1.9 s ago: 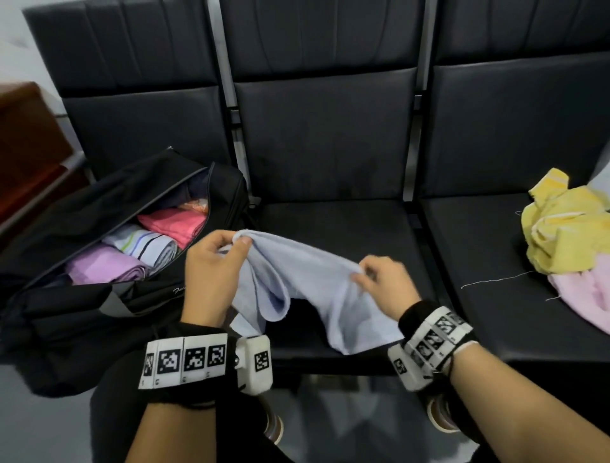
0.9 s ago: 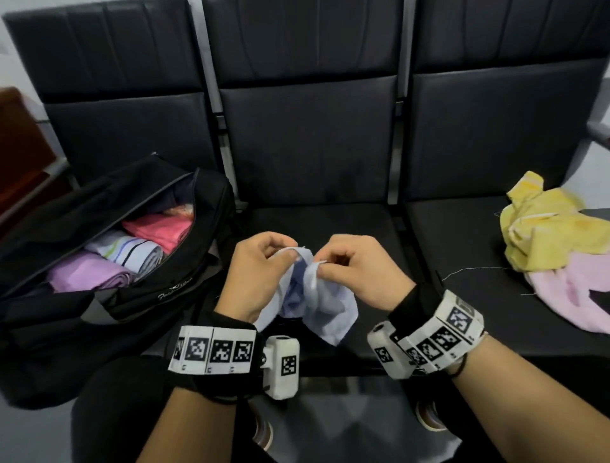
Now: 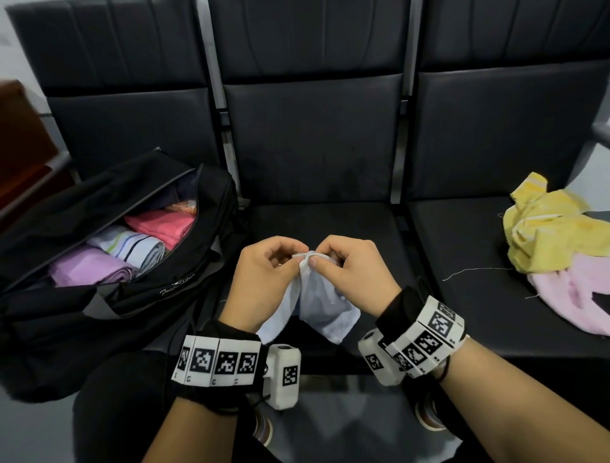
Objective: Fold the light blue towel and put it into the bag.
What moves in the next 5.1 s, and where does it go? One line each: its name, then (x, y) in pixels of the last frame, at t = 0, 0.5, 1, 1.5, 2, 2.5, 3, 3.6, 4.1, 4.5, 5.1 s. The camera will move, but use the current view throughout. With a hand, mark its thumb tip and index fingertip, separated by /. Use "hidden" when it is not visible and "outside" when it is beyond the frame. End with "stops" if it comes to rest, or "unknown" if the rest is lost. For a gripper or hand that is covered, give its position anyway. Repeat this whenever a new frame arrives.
light blue towel: (315, 299) (310, 295) (276, 286) (281, 243) (296, 238) (312, 195) (321, 292) (325, 307) (323, 308) (340, 308) (297, 313)
left hand: (306, 256)/(308, 250) (289, 257)/(295, 247) (191, 211)/(200, 200) (146, 186)/(156, 173) (129, 175)/(143, 162) (159, 141)/(169, 131) (218, 290)/(226, 290) (235, 276)/(243, 269) (248, 308)/(256, 303) (267, 312)/(273, 306) (279, 307)/(272, 291)
right hand: (310, 257)/(318, 266) (313, 276)/(325, 282) (365, 301)/(373, 294) (396, 186)/(396, 189) (425, 164)/(431, 159) (437, 105)/(439, 103) (412, 268)/(416, 274) (404, 256)/(403, 259) (393, 298)/(399, 297) (408, 282)/(406, 281) (306, 299)/(304, 285)

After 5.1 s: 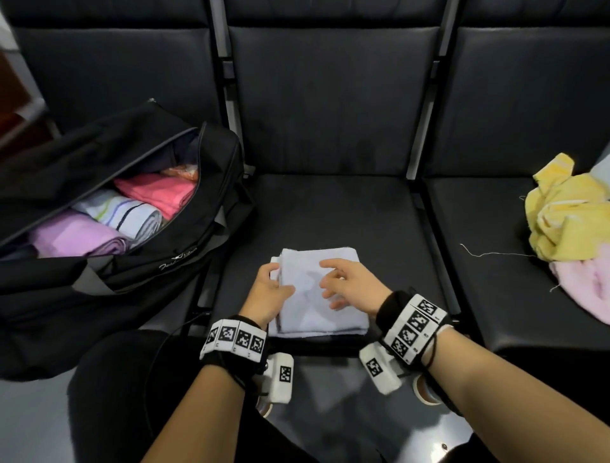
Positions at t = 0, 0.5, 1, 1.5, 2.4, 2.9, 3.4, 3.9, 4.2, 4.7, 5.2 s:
light blue towel: (310, 294) (315, 292) (317, 281) (320, 283) (332, 295) (330, 304) (310, 258) (219, 236) (120, 224) outside outside
black duffel bag: (114, 239) (114, 239) (114, 239) (114, 239) (114, 239) (114, 239) (114, 239) (114, 239) (114, 239) (114, 239) (135, 238)
left hand: (291, 287)/(282, 270) (273, 300)/(285, 282) (327, 320)/(314, 305) (290, 304)/(301, 298) (297, 283)/(290, 290) (294, 290)/(291, 287) (329, 286)/(318, 230) (260, 242)/(247, 217) (188, 228)/(182, 205) outside outside
right hand: (322, 280)/(319, 265) (341, 308)/(330, 301) (355, 327)/(334, 316) (361, 316)/(343, 306) (361, 283)/(365, 272) (358, 289)/(365, 290) (314, 258)/(303, 242) (261, 233)/(275, 176) (189, 242)/(189, 210) (41, 181)/(33, 153) (25, 242)/(30, 222)

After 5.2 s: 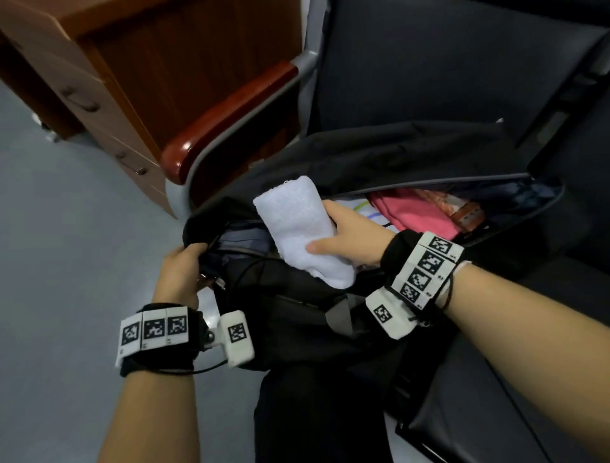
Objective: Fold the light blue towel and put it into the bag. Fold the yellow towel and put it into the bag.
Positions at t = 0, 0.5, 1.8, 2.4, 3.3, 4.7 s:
light blue towel: (300, 229) (301, 233) (300, 254) stops
black duffel bag: (348, 243) (342, 232) (280, 195) stops
left hand: (204, 246)/(209, 247) (156, 192)/(159, 189) (486, 303)/(476, 264) outside outside outside
right hand: (305, 245)/(307, 218) (307, 235)/(311, 222) outside/(596, 306) outside outside outside

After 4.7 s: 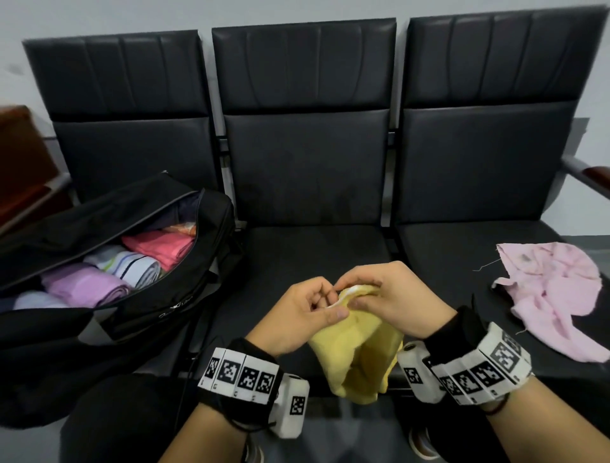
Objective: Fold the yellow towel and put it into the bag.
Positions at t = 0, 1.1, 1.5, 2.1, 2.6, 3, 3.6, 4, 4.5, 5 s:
yellow towel: (356, 346) (330, 269) (331, 250) (339, 260) (321, 268) (338, 301) (320, 275) (327, 245) (323, 296) (319, 315)
left hand: (348, 312)/(336, 306) (251, 269)/(248, 276) (216, 264)/(219, 261) (232, 274)/(226, 273) (264, 251)/(270, 227) (331, 269)/(325, 273) (241, 240)/(243, 247) (244, 209)/(247, 214) (285, 272)/(292, 257) (312, 272)/(316, 259)
right hand: (347, 306)/(335, 291) (404, 199)/(389, 190) (426, 201)/(414, 194) (434, 212)/(424, 212) (364, 236)/(362, 242) (329, 263)/(329, 265) (385, 265)/(390, 264) (403, 208)/(395, 196) (382, 281)/(358, 267) (310, 273)/(312, 275)

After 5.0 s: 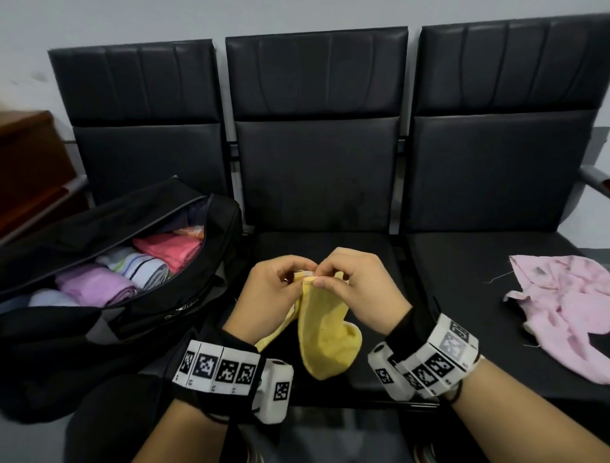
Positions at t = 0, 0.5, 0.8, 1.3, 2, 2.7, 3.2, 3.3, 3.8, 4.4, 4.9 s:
yellow towel: (321, 325) (321, 329) (311, 323) (275, 304) (277, 276) (284, 278) (301, 260) (304, 224) (318, 294) (330, 347) (329, 343)
left hand: (315, 280)/(320, 268) (312, 284)/(325, 272) (287, 273)/(301, 263) (205, 241)/(215, 224) (167, 229)/(179, 220) (168, 228)/(184, 222) (198, 205)/(213, 196) (184, 186)/(201, 174) (220, 306)/(229, 306) (244, 318)/(255, 312) (256, 321)/(257, 309)
right hand: (313, 281)/(315, 283) (306, 281)/(312, 283) (324, 330)/(345, 323) (365, 337)/(365, 321) (375, 247)/(380, 253) (391, 226)/(402, 228) (400, 180)/(399, 168) (412, 155)/(413, 139) (409, 281)/(407, 266) (412, 312)/(412, 298) (398, 320)/(405, 316)

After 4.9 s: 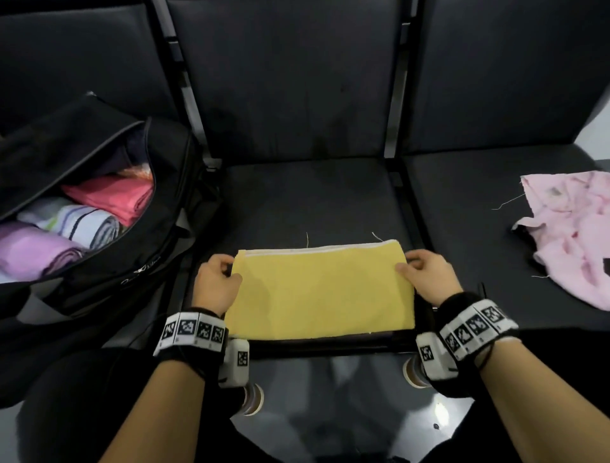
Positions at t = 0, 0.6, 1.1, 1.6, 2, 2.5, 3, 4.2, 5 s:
yellow towel: (320, 291) (338, 288) (285, 286) (286, 289) (290, 289) (291, 281) (300, 279) (308, 296) (155, 224)
left hand: (235, 275)/(234, 261) (247, 292)/(263, 285) (255, 268)/(264, 270) (253, 290)/(264, 267) (251, 297)/(269, 280) (287, 303)/(286, 293) (274, 307)/(285, 289) (280, 287)/(267, 289) (163, 219)/(154, 201)
right hand: (398, 261)/(404, 255) (411, 262)/(417, 264) (280, 265)/(282, 253) (308, 307)/(296, 291) (321, 315)/(306, 318) (331, 339)/(312, 327) (336, 301)/(325, 278) (332, 283)/(351, 281) (152, 180)/(163, 158)

